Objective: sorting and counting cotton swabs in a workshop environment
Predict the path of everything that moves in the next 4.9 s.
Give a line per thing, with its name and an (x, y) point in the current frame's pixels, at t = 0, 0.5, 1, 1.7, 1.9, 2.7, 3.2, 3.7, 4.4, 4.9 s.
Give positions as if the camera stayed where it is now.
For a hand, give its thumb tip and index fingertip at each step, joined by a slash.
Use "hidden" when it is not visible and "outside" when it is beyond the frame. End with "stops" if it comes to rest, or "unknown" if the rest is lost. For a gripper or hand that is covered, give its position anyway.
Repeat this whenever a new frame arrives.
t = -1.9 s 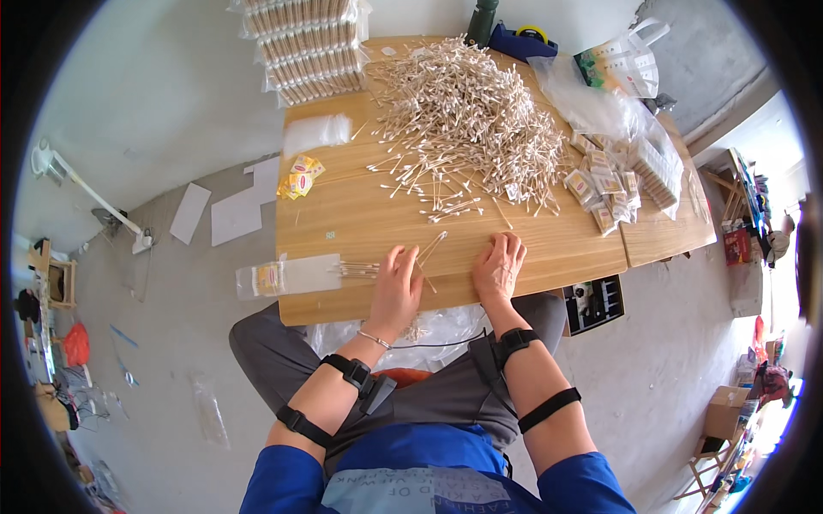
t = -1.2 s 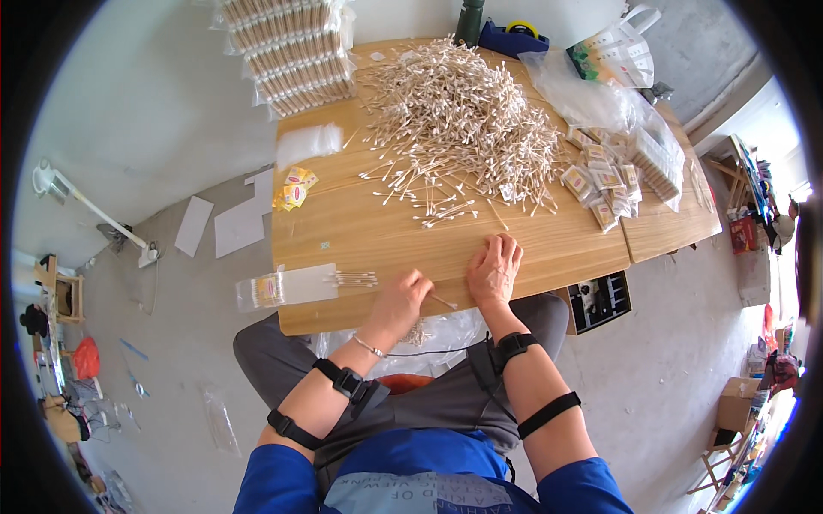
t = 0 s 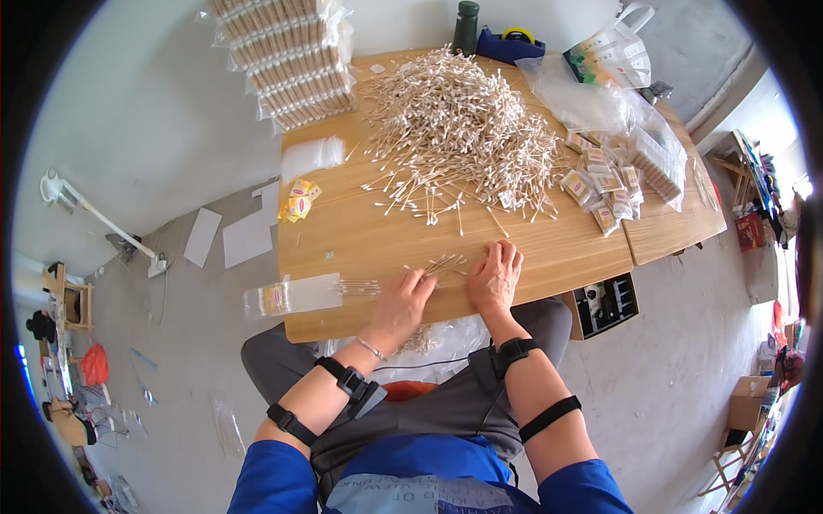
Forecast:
small bunch of cotton swabs: (442, 266) (429, 270) (430, 266) (430, 266) (430, 266) (430, 266) (430, 266) (430, 266) (428, 252) (432, 265)
wooden cotton swab: hidden hidden (461, 245) (480, 230) stops
left hand: (424, 294)/(433, 279) (412, 301)/(414, 284) (412, 301)/(416, 290) (414, 303)/(418, 293) (413, 303)/(417, 294) (416, 304)/(422, 295) (418, 310)/(423, 297) (416, 300)/(416, 282) (414, 247)/(417, 241) (430, 269)/(427, 253)
right hand: (483, 256)/(489, 246) (456, 272)/(458, 261) (489, 240)/(489, 243) (470, 250)/(474, 248) (484, 238)/(487, 239) (484, 236)/(489, 236) (391, 263)/(392, 255) (516, 255)/(521, 244) (509, 254)/(515, 245) (507, 254)/(514, 244)

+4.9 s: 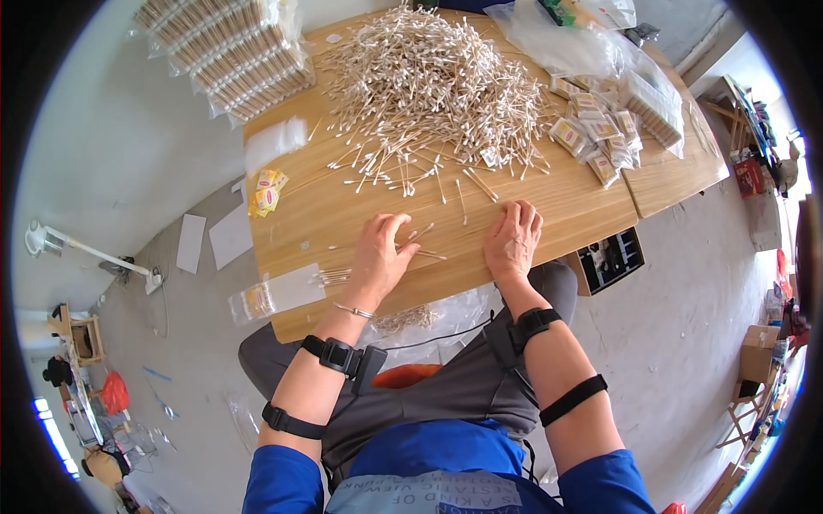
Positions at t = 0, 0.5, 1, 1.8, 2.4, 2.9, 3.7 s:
small bunch of cotton swabs: (417, 240) (447, 299) hidden hidden hidden hidden hidden
wooden cotton swab: (460, 202) (460, 202) (463, 207) (475, 257) hidden hidden hidden
handful of cotton swabs: hidden hidden hidden (392, 170) (392, 170) (389, 167) (419, 191)
left hand: (416, 244)/(410, 228) (445, 314)/(444, 309) (446, 216)/(465, 193) (457, 260)/(457, 257) (433, 276)/(429, 264) (392, 170)/(377, 141) (415, 286)/(416, 267)
right hand: (500, 217)/(506, 205) (498, 218)/(504, 205) (495, 219)/(503, 207) (498, 219)/(504, 207) (498, 217)/(504, 206) (498, 221)/(505, 208) (475, 229)/(470, 203)

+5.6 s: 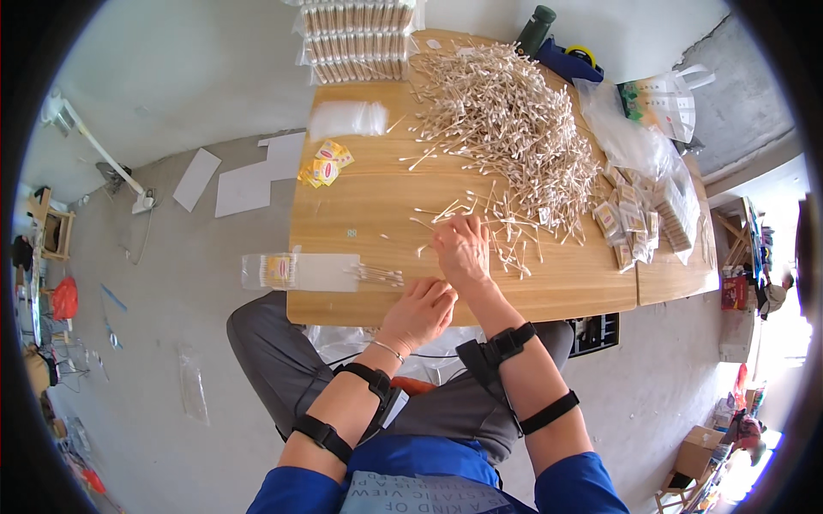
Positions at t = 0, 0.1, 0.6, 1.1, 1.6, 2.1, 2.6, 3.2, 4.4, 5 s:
wooden cotton swab: hidden hidden hidden (425, 241) (432, 256) (435, 258) (435, 258) (435, 258) (435, 258) hidden
right hand: (438, 244)/(438, 233) (443, 249)/(446, 237) (485, 249)/(491, 243) (445, 248)/(449, 240) (443, 256)/(444, 251) (460, 214)/(450, 202) (473, 195)/(476, 191) (461, 214)/(460, 211) (446, 227)/(442, 210) (445, 232)/(447, 232)

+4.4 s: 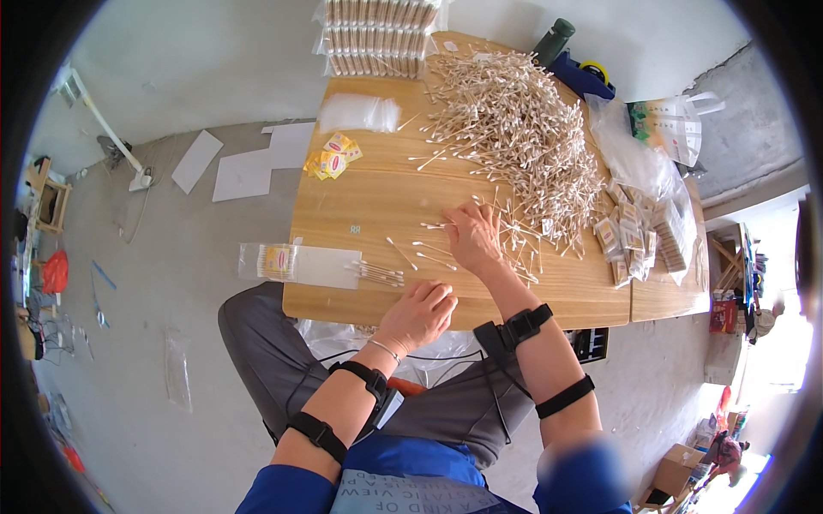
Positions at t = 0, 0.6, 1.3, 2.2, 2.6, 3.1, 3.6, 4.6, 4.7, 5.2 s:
wooden cotton swab: (433, 248) (433, 248) (433, 248) (430, 255) (430, 277) hidden hidden hidden hidden hidden
left hand: (447, 311)/(452, 300) (446, 310)/(451, 299) (445, 311)/(451, 301) (439, 305)/(448, 295) (435, 303)/(443, 293) (432, 309)/(438, 301) (433, 307)/(432, 308) (442, 274)/(453, 260) (449, 254)/(455, 241) (459, 225)/(459, 215)
right hand: (448, 230)/(446, 213) (447, 236)/(448, 235) (461, 232)/(468, 227) (448, 270)/(452, 260) (467, 297)/(473, 295) (455, 323)/(454, 321) (503, 260)/(508, 255) (535, 274)/(546, 268) (536, 276)/(547, 271) unknown

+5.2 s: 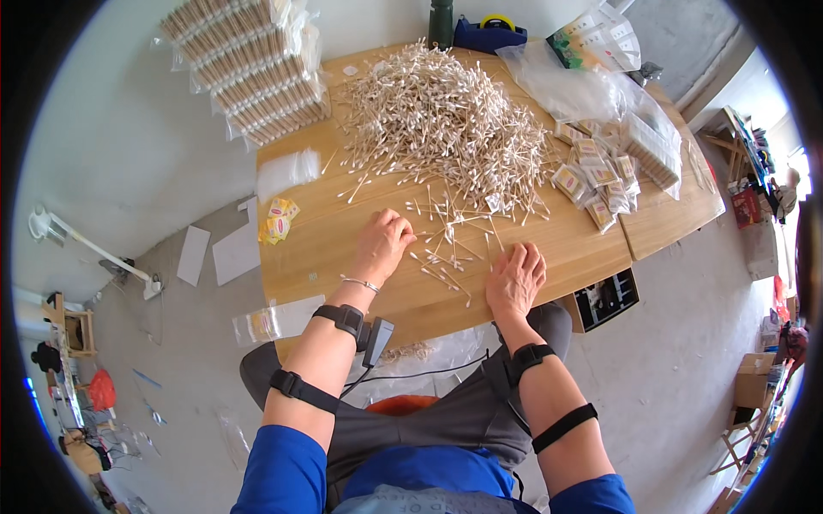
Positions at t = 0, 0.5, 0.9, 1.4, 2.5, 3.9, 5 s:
left hand: (411, 235)/(406, 226) (412, 213)/(411, 208) (407, 239)/(403, 237) (391, 243)/(383, 245) (404, 235)/(406, 231) (399, 287)/(396, 284) (406, 292)/(409, 283)

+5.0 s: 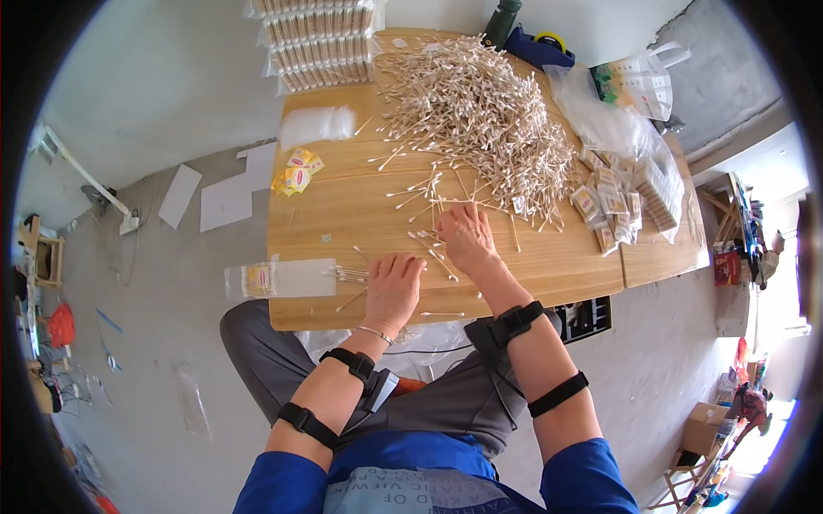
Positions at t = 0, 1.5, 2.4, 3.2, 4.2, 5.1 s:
left hand: (416, 273)/(422, 264) (403, 266)/(412, 239) (427, 281)/(427, 270) (425, 276)/(421, 274) (431, 278)/(424, 279) (433, 285)/(427, 284)
right hand: (442, 232)/(440, 226) (434, 334)/(435, 330) (466, 245)/(464, 232) (465, 240)/(465, 238) (457, 321)/(454, 315) (476, 239)/(479, 232)

